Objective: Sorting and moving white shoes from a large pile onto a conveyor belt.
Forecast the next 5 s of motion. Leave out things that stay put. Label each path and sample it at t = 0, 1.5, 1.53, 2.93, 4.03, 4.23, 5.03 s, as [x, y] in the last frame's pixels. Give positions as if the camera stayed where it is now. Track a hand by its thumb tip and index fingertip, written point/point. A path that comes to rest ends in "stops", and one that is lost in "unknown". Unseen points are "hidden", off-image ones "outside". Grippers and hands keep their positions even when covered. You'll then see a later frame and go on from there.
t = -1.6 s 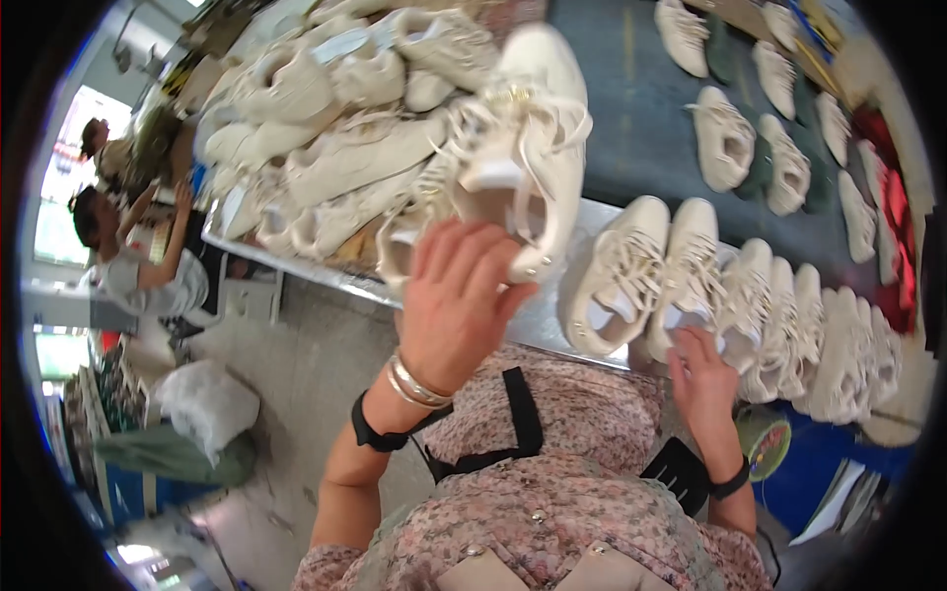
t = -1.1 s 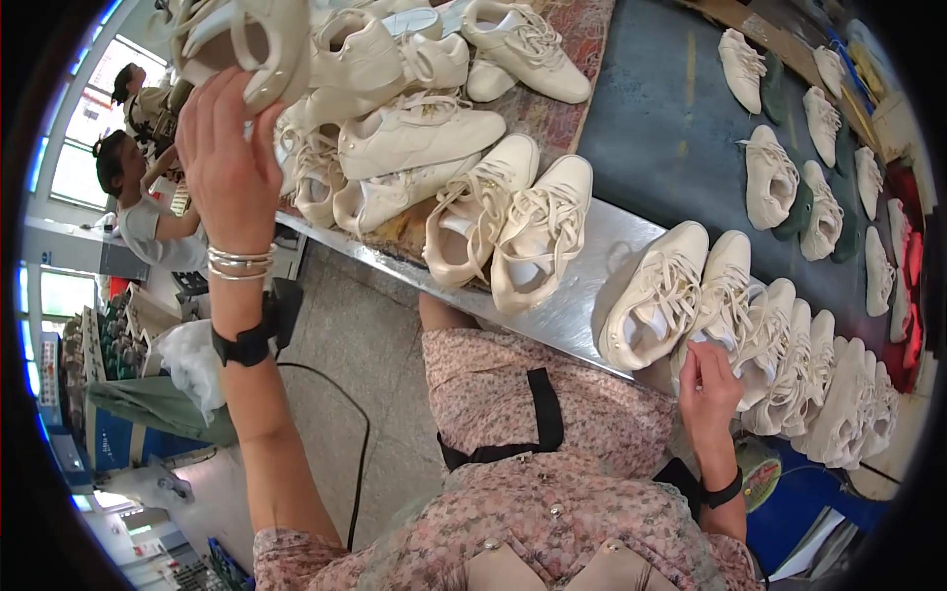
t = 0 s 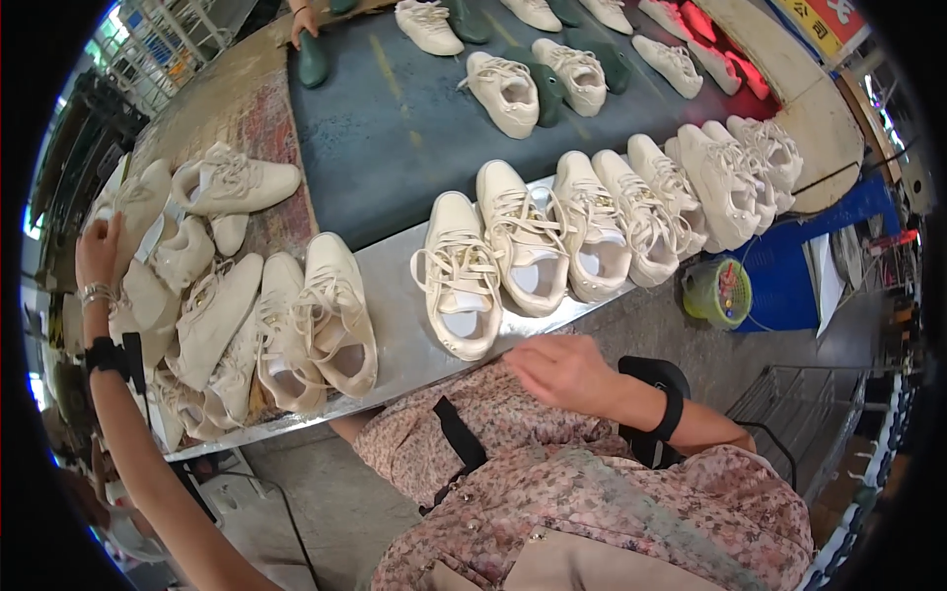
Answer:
white lace-up sneaker with gold charm: [136, 207] [156, 189] [155, 188] [140, 209] [152, 195] [148, 206] [98, 220]
white lace-up sneaker: [459, 275] [471, 296] [471, 297] [471, 287] stops
white lace-up sneaker: [180, 251] [180, 251] [180, 251] [180, 251] [180, 251] [180, 251] [161, 291]
left hand: [127, 211]/[115, 231] [134, 210]/[133, 218] [133, 212]/[132, 220] [140, 236]/[135, 238] [158, 238]/[152, 239] [157, 236]/[153, 237] [80, 245]/[90, 253]
right hand: [526, 369]/[526, 358] [512, 310]/[505, 283] [513, 311]/[506, 285] [333, 193]/[310, 155] [274, 113]/[272, 104] [201, 191]/[197, 181] [184, 289]/[160, 253]

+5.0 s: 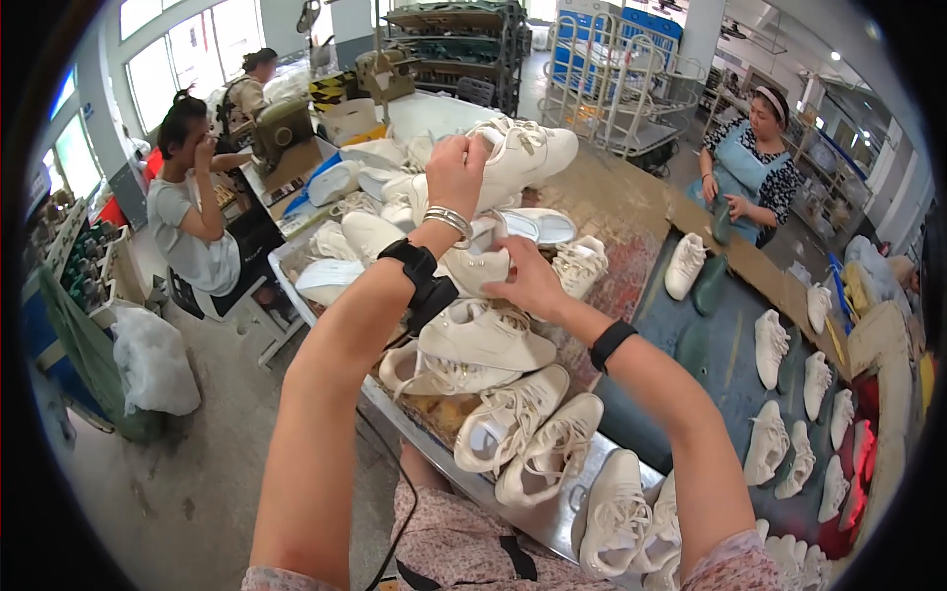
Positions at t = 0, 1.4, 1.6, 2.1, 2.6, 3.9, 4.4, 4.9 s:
white lace-up sneaker with gold charm: [511, 160] [478, 209] [475, 208] [484, 213] [482, 205] stops
white lace-up sneaker: [479, 269] [717, 379] [740, 389] stops
left hand: [479, 142]/[473, 159] [455, 262]/[442, 247] [447, 258]/[435, 243] [450, 260]/[438, 245] [455, 258]/[447, 242] [453, 256]/[452, 245] [452, 264]/[455, 247] [453, 268]/[447, 248]
right hand: [488, 290]/[500, 242] [649, 392]/[669, 381] [638, 419]/[656, 392] [698, 379]/[707, 387] [700, 383]/[716, 380] [496, 406]/[493, 391] stops

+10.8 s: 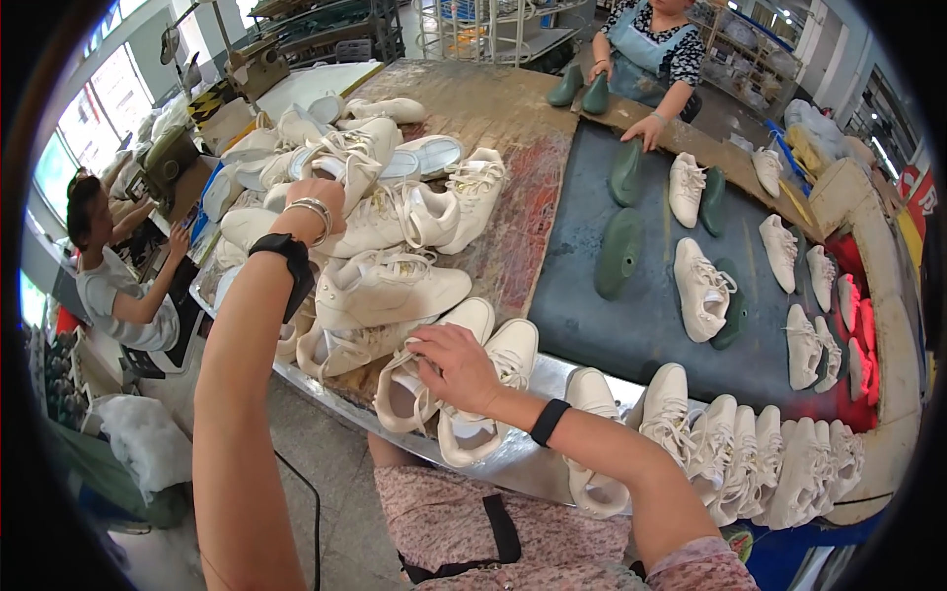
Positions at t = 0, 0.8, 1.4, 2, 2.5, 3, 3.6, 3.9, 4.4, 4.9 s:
white lace-up sneaker with gold charm: [351, 163] [353, 166] [354, 163] [358, 158] [308, 118] [292, 152] [275, 171] [288, 163] [266, 181] [248, 205]
white lace-up sneaker: [473, 195] [476, 191] [564, 191] [605, 266] [622, 264] stops
white lace-up sneaker: [397, 165] [397, 165] [397, 165] [397, 165] [397, 165] [376, 169] [500, 143] [573, 200] [502, 215] [559, 194]
left hand: [338, 226]/[324, 212] [340, 236]/[318, 226] [337, 227]/[318, 217] [343, 225]/[334, 216] [319, 197]/[300, 192] [331, 215]/[313, 225] [317, 224]/[299, 228] [325, 214]/[311, 218] [306, 247]/[297, 236] [295, 268]/[286, 265]
right hand: [425, 365]/[416, 348] [465, 204]/[495, 207] [590, 199]/[582, 186] [605, 247]/[586, 243] [558, 269]/[535, 265] [432, 179]/[414, 147] [538, 126]/[526, 150] [616, 158]/[598, 187] [511, 182]/[533, 171] [553, 175]/[573, 144]

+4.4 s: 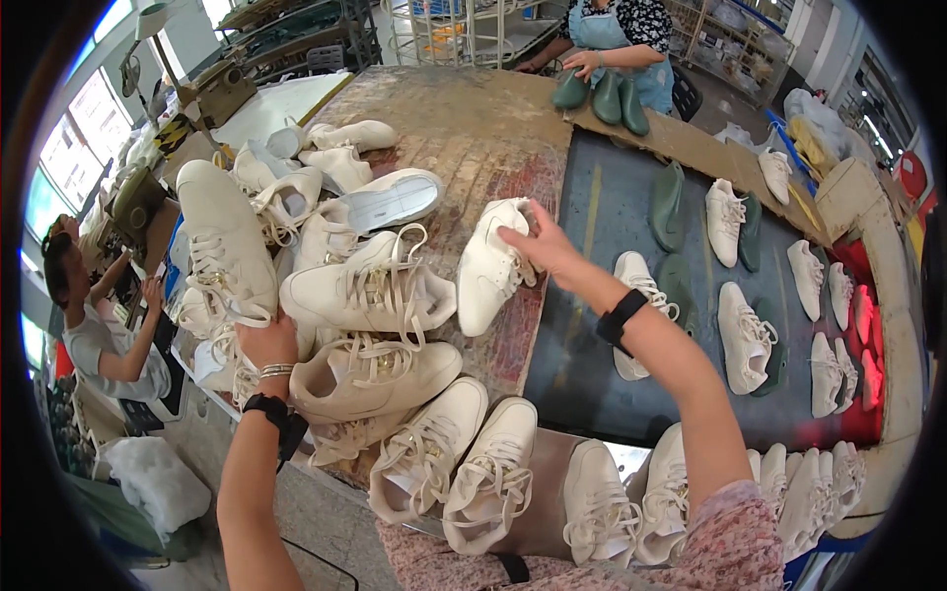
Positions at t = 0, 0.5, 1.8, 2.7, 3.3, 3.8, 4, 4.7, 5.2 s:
white lace-up sneaker with gold charm: [226, 244] [215, 265] [223, 266] [245, 232] [256, 225] [256, 225] [266, 214] [264, 218] [270, 202]
white lace-up sneaker: [493, 266] [558, 229] [701, 217] stops
left hand: [279, 312]/[269, 300] [273, 327]/[264, 323] [273, 320]/[264, 326] [281, 296]/[266, 291] [293, 285]/[275, 286] [292, 291]/[275, 288] [298, 285]/[283, 284] [288, 293]/[279, 288] [300, 283]/[287, 281]
right hand: [501, 230]/[527, 206] [549, 208]/[571, 168] [642, 229]/[634, 220] [702, 345]/[720, 323] [432, 400]/[428, 369] [431, 399]/[421, 373] [441, 393]/[431, 368] [434, 390]/[420, 363] [448, 390]/[431, 366]

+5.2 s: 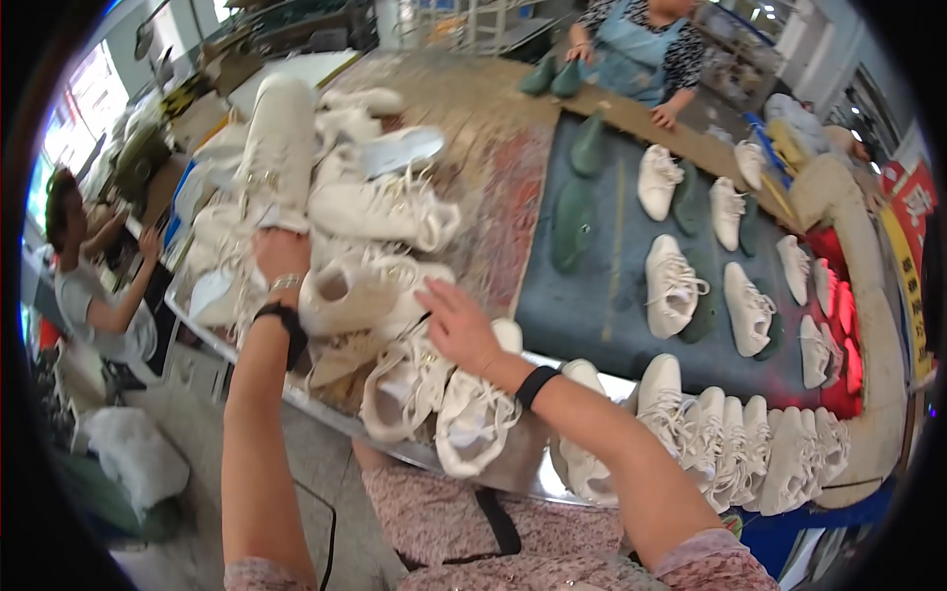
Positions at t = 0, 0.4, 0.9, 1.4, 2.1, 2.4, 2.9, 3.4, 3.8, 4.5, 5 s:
white lace-up sneaker with gold charm: [278, 152] [272, 158] [277, 160] [282, 181] [261, 219] [254, 221] [304, 189] [329, 130] [488, 183] [508, 302] [488, 279]
white lace-up sneaker: [385, 211] [385, 211] [385, 211] [393, 213] [529, 152] [564, 148] [577, 157] stops
left hand: [298, 228]/[285, 226] [295, 234]/[284, 235] [299, 235]/[291, 239] [302, 242]/[284, 239] [297, 251]/[278, 243] [297, 250]/[278, 245] [310, 256]/[298, 263] [351, 208]/[321, 203] [495, 250]/[454, 237] [491, 360]/[468, 346] [497, 333]/[473, 330]
right hand: [433, 322]/[418, 296] [431, 327]/[418, 302] [443, 306]/[429, 287] [456, 227]/[451, 205] [510, 175]/[538, 147] [552, 175]/[557, 150] [539, 218]/[527, 200] [554, 359]/[548, 344] [544, 351]/[546, 348] [545, 354]/[554, 347] [554, 346]/[563, 342]

